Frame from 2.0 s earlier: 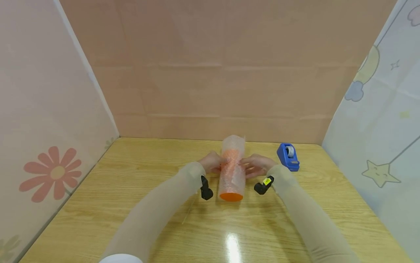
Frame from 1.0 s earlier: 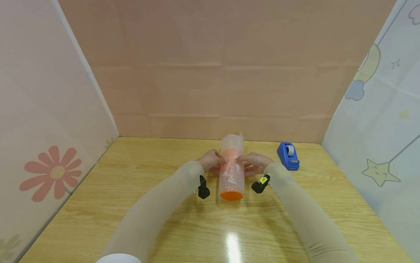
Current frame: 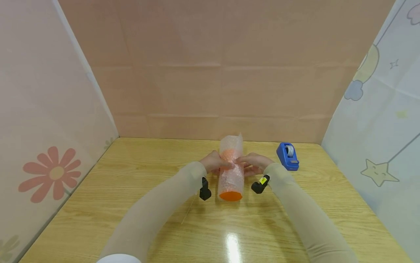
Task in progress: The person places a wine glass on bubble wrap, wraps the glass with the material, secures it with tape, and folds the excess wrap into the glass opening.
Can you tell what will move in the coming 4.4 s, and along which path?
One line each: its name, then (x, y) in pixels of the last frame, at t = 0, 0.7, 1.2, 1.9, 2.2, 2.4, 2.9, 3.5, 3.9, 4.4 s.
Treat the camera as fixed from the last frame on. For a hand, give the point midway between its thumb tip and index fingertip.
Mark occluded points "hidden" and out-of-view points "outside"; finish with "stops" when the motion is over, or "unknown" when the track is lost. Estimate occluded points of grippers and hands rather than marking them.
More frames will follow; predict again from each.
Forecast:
right hand: (239, 163) (237, 164) (241, 160) (238, 160) (240, 159) (241, 158) (241, 159) (241, 159) (248, 155) unknown

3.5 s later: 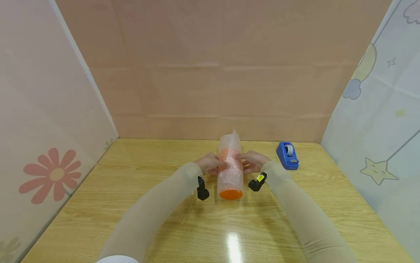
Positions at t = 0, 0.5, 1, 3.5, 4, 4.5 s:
piece of clear tape: hidden hidden hidden (294, 158) (297, 164) (297, 168)

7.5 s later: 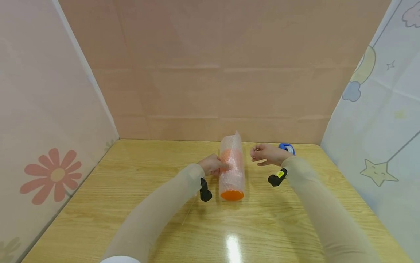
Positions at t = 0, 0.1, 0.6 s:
piece of clear tape: (253, 150) (251, 147) (236, 140)
right hand: (255, 156) (252, 152) (241, 144)

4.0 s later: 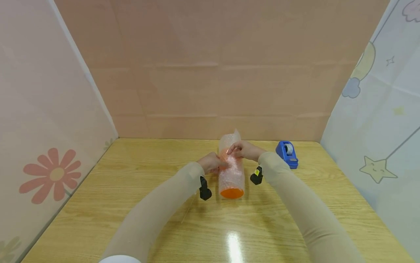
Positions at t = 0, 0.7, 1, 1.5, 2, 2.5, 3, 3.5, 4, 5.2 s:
right hand: (234, 155) (233, 155) (233, 153) (236, 154) (234, 155) (237, 152) (234, 155) (234, 154) (239, 153) (245, 153)

